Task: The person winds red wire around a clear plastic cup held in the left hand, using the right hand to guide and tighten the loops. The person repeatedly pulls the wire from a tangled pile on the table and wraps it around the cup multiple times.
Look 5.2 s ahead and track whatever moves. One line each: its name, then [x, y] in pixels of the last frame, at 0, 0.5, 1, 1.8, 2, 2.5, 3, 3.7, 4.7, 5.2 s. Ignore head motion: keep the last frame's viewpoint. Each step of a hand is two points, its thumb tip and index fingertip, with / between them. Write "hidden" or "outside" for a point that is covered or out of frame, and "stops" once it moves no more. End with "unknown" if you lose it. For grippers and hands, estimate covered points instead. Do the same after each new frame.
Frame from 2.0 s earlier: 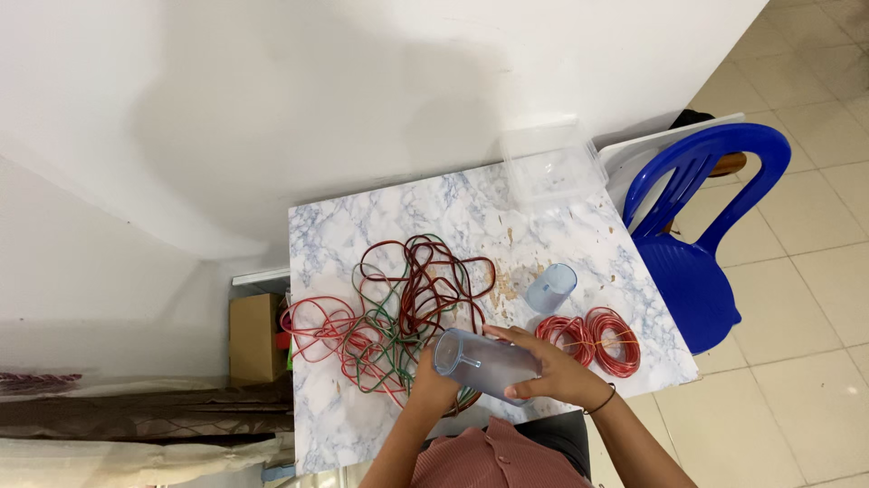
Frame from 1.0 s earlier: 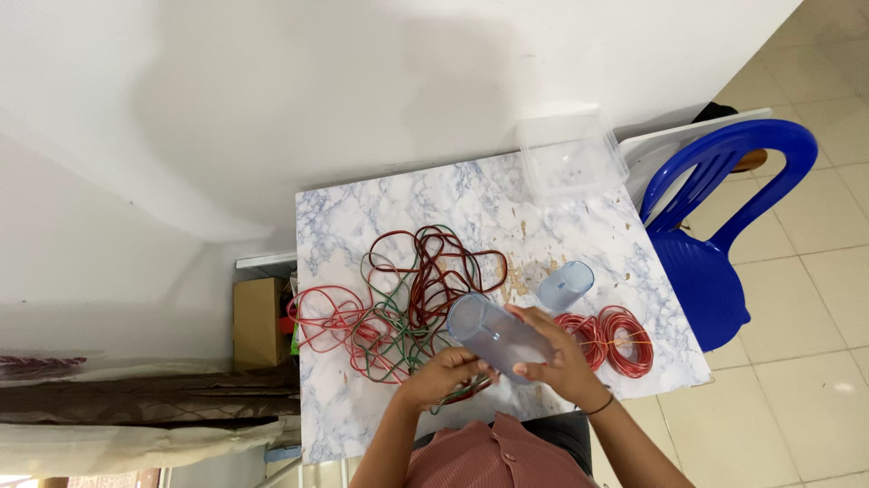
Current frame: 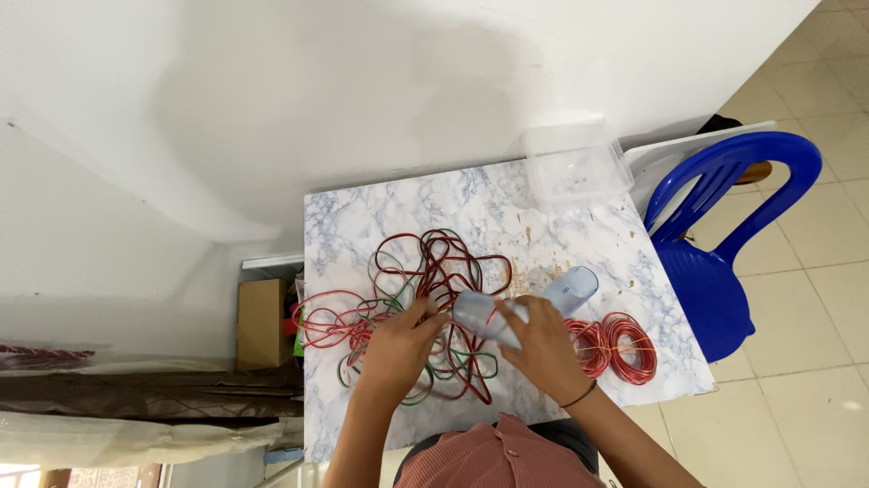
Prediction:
clear blue plastic cup: [489, 319] [470, 378] [491, 323] [508, 306] [508, 305] [531, 283] [538, 277] [472, 350] [504, 363] [500, 366]
loose red wire: [353, 329] [357, 330] [366, 336] [371, 338] [370, 340] [373, 344] [372, 344] [355, 334] [365, 318] [364, 322]
left hand: [440, 327]/[446, 320] [470, 323]/[478, 319] [475, 349]/[480, 355] [464, 362]/[462, 361] [470, 359]/[467, 350] [461, 364]/[452, 362] [438, 364]/[431, 367] [437, 310]/[447, 289] [480, 328]/[489, 324] [465, 336]/[474, 332]
right hand: [501, 347]/[499, 302] [494, 410]/[473, 349] [505, 363]/[510, 301] [507, 340]/[528, 298] [506, 335]/[536, 293] [520, 315]/[560, 272] [540, 305]/[559, 268] [501, 380]/[482, 335] [525, 396]/[517, 347] [521, 393]/[502, 353]

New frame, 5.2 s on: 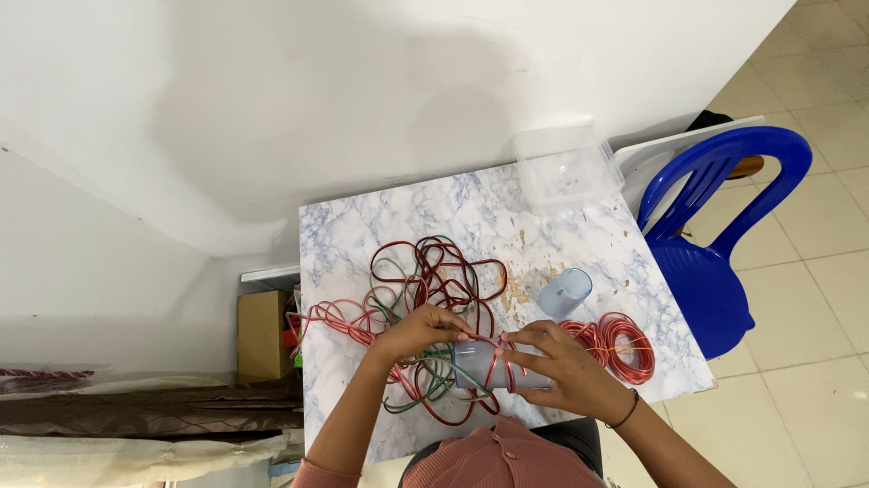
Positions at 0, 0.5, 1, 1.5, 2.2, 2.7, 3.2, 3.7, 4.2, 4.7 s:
clear blue plastic cup: [497, 367] [514, 328] [633, 242] [773, 217] [594, 285] [503, 338] [509, 339] [510, 337] [524, 334] [526, 346]
loose red wire: [361, 327] [388, 331] [388, 329] [419, 313] [399, 314] [417, 314] [409, 271] [436, 267] [423, 275] [418, 299]
left hand: [463, 339]/[472, 334] [485, 338]/[494, 338] [434, 329]/[430, 317] [433, 322]/[404, 286] [474, 322]/[471, 299] [417, 299]/[413, 294] [417, 251]/[400, 262] [418, 285]/[411, 240] [413, 265]/[417, 255] [427, 315]/[418, 306]
right hand: [519, 394]/[498, 354] [527, 368]/[528, 304] [640, 275]/[654, 223] [757, 251]/[793, 210] [587, 318]/[620, 270] [512, 371]/[521, 321] [514, 372]/[524, 323] [517, 370]/[531, 323] [523, 361]/[540, 319] [525, 371]/[543, 333]

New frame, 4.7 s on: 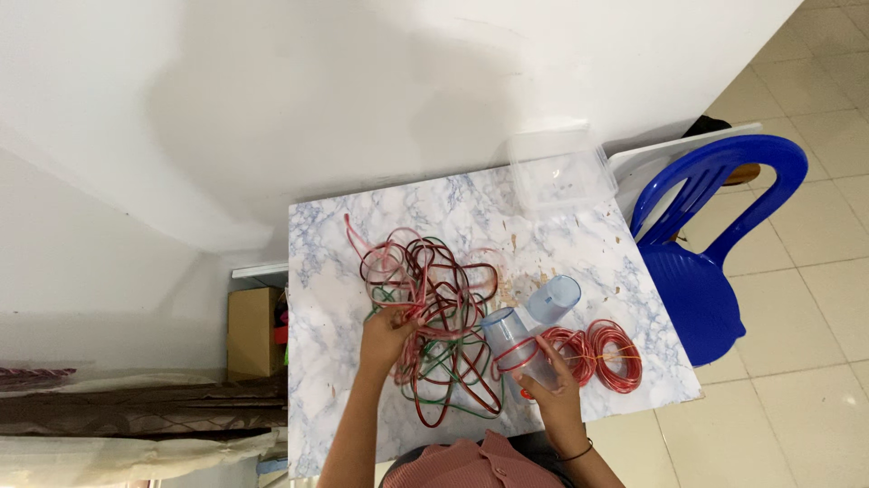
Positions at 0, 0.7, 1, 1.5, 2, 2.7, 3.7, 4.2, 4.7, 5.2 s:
clear blue plastic cup: [517, 351] [555, 346] [552, 338] [544, 328] [540, 324] [567, 286] [548, 310] [534, 308] [532, 315] [531, 314]
loose red wire: [410, 301] [392, 302] [420, 294] [464, 357] [451, 355] [456, 313] [451, 300] [453, 319] [449, 308] [447, 306]
left hand: [418, 318]/[410, 309] [374, 325]/[372, 300] [426, 356]/[404, 286] [477, 384]/[463, 357] [403, 328]/[393, 320] [331, 296]/[333, 262] [523, 330]/[515, 270] [546, 330]/[522, 290] [546, 336]/[529, 298] [545, 335]/[523, 304]
right hand: [516, 377]/[535, 338] [550, 374]/[572, 337] [548, 365]/[569, 326] [543, 356]/[559, 315] [541, 350]/[555, 306] [568, 315]/[589, 271] [569, 356]/[563, 281] [549, 343]/[552, 278] [546, 355]/[549, 285] [541, 340]/[547, 283]

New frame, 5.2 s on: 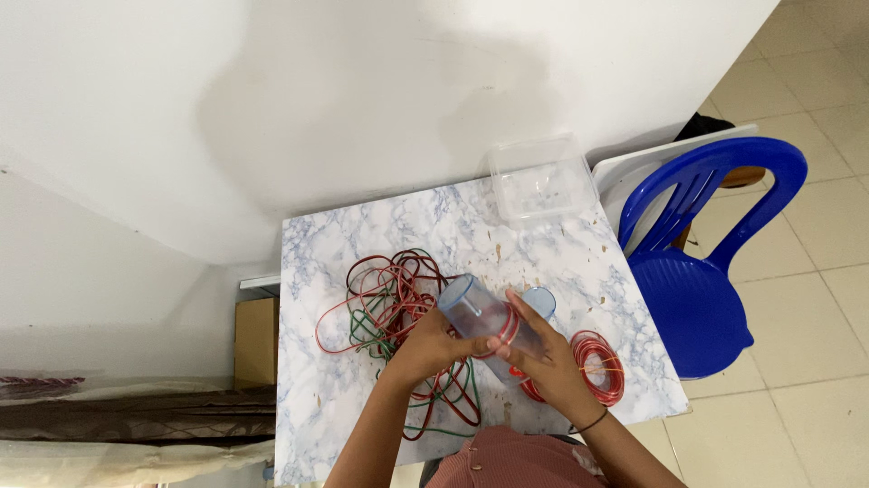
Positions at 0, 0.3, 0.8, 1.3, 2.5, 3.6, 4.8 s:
clear blue plastic cup: [490, 324] [488, 323] [490, 321] [491, 323] [556, 270] [555, 246] [642, 240]
loose red wire: [405, 314] [403, 311] [406, 318] [411, 315] [414, 319] [417, 319] [380, 345]
left hand: [496, 345]/[484, 313] [490, 346]/[486, 309] [498, 340]/[491, 314] [502, 341]/[495, 317] [469, 334]/[472, 339] [465, 341]/[453, 339] [319, 355]/[314, 356]
right hand: [498, 350]/[510, 293] [495, 358]/[519, 285] [489, 360]/[517, 296] [493, 359]/[504, 304] [551, 304]/[584, 256] [545, 280]/[568, 247] [622, 267]/[650, 239]

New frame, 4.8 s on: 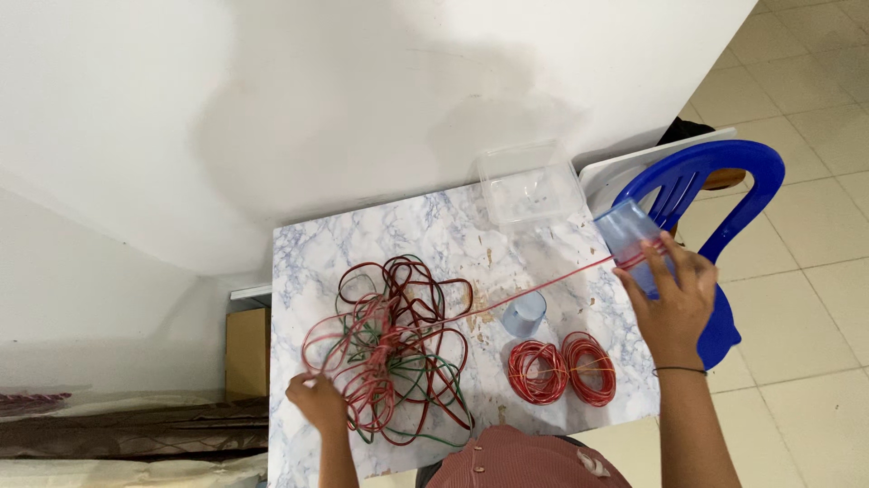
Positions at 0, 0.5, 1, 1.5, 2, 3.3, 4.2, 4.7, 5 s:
clear blue plastic cup: [635, 244] [584, 236] [553, 266] [578, 253] [585, 282] [495, 367] [539, 316] [551, 300] [588, 274]
loose red wire: [379, 358] [406, 348] [420, 357] [409, 353] [421, 353] [429, 376] [416, 344] [426, 353] [415, 330]
left hand: [318, 371]/[313, 372] [529, 287]/[509, 248] [534, 346]/[538, 337] [478, 367]/[462, 346] [463, 337]/[473, 345] [481, 326]/[486, 328] [459, 330]/[463, 317] [493, 389]/[481, 391] [458, 345]/[454, 338]
right hand: [617, 272]/[643, 244] [572, 277]/[598, 252] [551, 305]/[570, 272] [569, 291]/[588, 261] [574, 313]/[587, 287] [523, 394]/[503, 324] [573, 336]/[559, 280] [557, 326]/[585, 276] [591, 311]/[634, 255]

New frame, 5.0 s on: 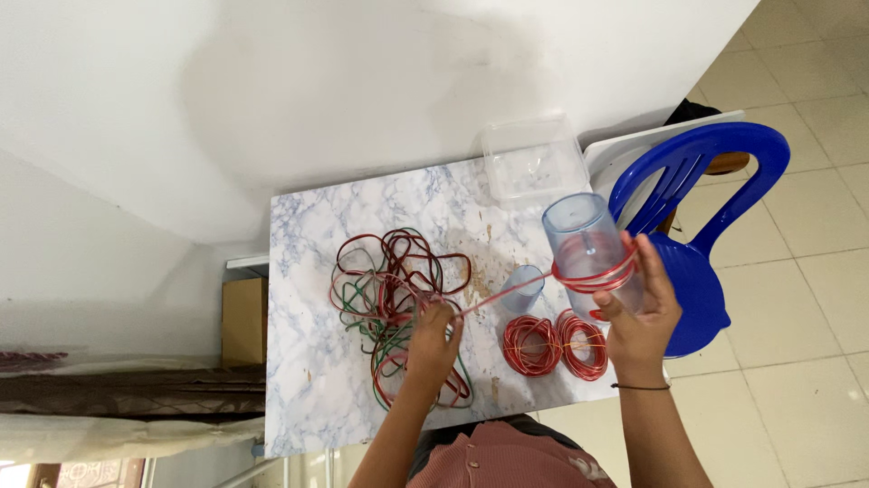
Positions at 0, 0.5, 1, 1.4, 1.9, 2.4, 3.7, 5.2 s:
clear blue plastic cup: [592, 256] [655, 218] [544, 258] [519, 278] [481, 351] [484, 340] [457, 343] [448, 338]
loose red wire: [414, 306] [437, 307] [424, 317] [422, 313] [413, 323] [409, 313] [424, 306] [425, 301]
left hand: [456, 323]/[452, 316] [456, 312]/[429, 279] [445, 322]/[430, 316] [432, 312]/[403, 279] [486, 303]/[457, 263] [472, 332]/[473, 309] [435, 329]/[451, 325] [434, 316]/[448, 310]
right hand: [593, 293]/[640, 239] [658, 251]/[706, 206] [543, 280]/[578, 239] [523, 308]/[547, 255] [506, 383]/[488, 312] [498, 382]/[496, 308] [476, 377]/[481, 319] [462, 375]/[479, 298]

